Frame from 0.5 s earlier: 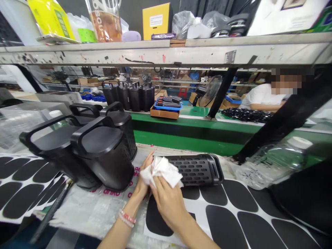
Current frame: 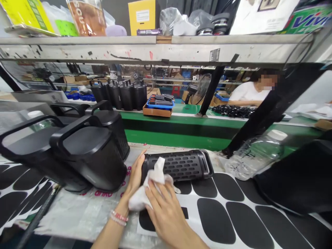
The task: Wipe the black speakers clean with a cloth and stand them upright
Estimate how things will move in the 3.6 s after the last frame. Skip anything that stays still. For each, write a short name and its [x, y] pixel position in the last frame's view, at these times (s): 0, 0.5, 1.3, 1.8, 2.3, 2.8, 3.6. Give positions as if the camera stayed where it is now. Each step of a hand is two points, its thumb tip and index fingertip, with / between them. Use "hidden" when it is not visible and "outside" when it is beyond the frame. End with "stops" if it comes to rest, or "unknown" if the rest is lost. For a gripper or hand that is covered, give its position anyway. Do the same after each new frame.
black speaker with handle: [176, 168] [176, 169] [179, 189] [181, 191] [187, 215] [191, 206] [182, 166]
white cloth: [151, 185] [162, 163] [212, 164] [190, 186] [219, 195] [268, 211] [219, 178]
left hand: [143, 155]/[147, 149] [142, 156]/[146, 150] [154, 208]/[144, 165] [155, 204]/[146, 166] [151, 235]/[140, 191] [151, 213]/[142, 182] [182, 184]/[166, 153]
right hand: [149, 199]/[145, 188] [165, 172]/[162, 164] [215, 170]/[211, 169] [176, 190]/[169, 174] [231, 194]/[225, 199] [261, 182]/[246, 182] [224, 171]/[221, 175]

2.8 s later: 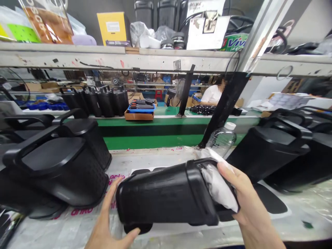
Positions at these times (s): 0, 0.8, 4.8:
black speaker with handle: [169, 196] [162, 164] [117, 142]
white cloth: [219, 183] [193, 168] [263, 125]
clear plastic bottle with white cap: [222, 142] [222, 142] [217, 136]
left hand: [133, 215]/[121, 184] [160, 178]/[140, 152] unknown
right hand: [213, 162]/[207, 165] [196, 160]/[195, 165] [251, 125]/[250, 124]

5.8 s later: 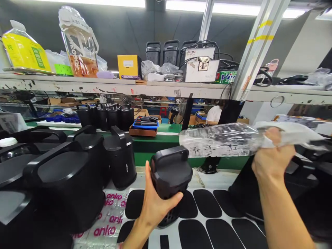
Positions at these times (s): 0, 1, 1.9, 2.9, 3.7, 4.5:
black speaker with handle: [170, 181] [168, 201] [170, 198] [174, 209] [180, 205] [178, 203]
white cloth: [288, 134] [180, 187] [175, 202] [213, 226] [235, 239] [227, 233]
clear plastic bottle with white cap: [222, 140] [209, 163] stops
left hand: [177, 192]/[145, 163] [171, 200]/[179, 193] [171, 198]/[176, 200] [166, 212]/[167, 227] [165, 205]/[166, 221] [165, 202]/[165, 216]
right hand: [268, 129]/[265, 134] [182, 198]/[164, 180] [191, 179]/[175, 163] [194, 204]/[187, 197] [200, 208]/[207, 213] [198, 204]/[210, 208]

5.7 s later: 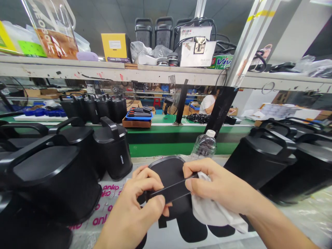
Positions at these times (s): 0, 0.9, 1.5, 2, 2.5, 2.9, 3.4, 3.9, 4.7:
black speaker with handle: [169, 187] [168, 186] [167, 184] [167, 183] [168, 183] [169, 182] [165, 177] [162, 175] [164, 181]
white cloth: [214, 211] [212, 210] [207, 208] [206, 207] [207, 208] [210, 207] [185, 198] [188, 190] [193, 206]
left hand: [162, 193]/[166, 213] [164, 196]/[166, 214] [165, 196]/[156, 199] [168, 190]/[155, 200] [170, 188]/[157, 198] [173, 185]/[161, 198] [168, 177]/[161, 192] [154, 180]/[161, 197] [157, 195]/[163, 212]
right hand: [187, 184]/[198, 190] [187, 184]/[197, 190] [183, 180]/[194, 187] [183, 181]/[193, 189] [183, 180]/[194, 188] [182, 183]/[183, 183] [182, 182]/[173, 184] [174, 176]/[171, 165] [175, 193]/[174, 182]

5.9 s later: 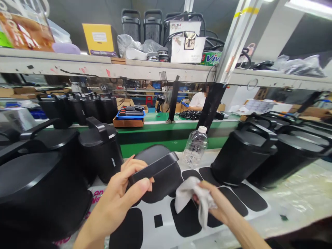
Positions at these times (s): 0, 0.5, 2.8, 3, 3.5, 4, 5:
black speaker with handle: [156, 173] [163, 171] [163, 183] [164, 183] [163, 185] [157, 187] [166, 186]
white cloth: [193, 197] [207, 195] [216, 160] [208, 173] [196, 182] [182, 192] [184, 164]
left hand: [147, 178]/[148, 188] [156, 172]/[155, 186] [162, 207]/[171, 196] [159, 211]/[171, 192] [160, 211]/[172, 194] [155, 205]/[168, 212] [163, 205]/[167, 219]
right hand: [202, 177]/[197, 183] [209, 170]/[202, 175] [209, 161]/[195, 162] [217, 167]/[204, 165] unknown

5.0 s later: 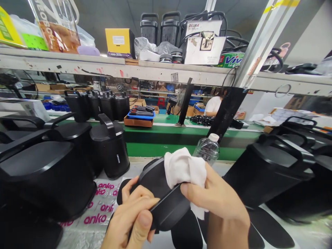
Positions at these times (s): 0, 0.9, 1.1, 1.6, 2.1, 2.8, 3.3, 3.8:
black speaker with handle: [163, 194] [157, 193] [157, 193] [155, 194] [164, 182] [171, 160] [168, 159] [165, 155]
white cloth: [186, 173] [181, 173] [180, 172] [180, 173] [185, 160] [199, 137] [195, 137] [185, 134]
left hand: [156, 214]/[160, 230] [155, 204]/[163, 215] [151, 206]/[163, 213] [153, 207]/[163, 218] [131, 193]/[129, 218] [122, 194]/[120, 209] unknown
right hand: [190, 190]/[186, 186] [180, 187]/[178, 188] [176, 190]/[175, 191] [175, 189]/[172, 191] [180, 167]/[179, 168] [190, 136]/[188, 137] [186, 131]/[182, 129] [174, 132]/[174, 139]

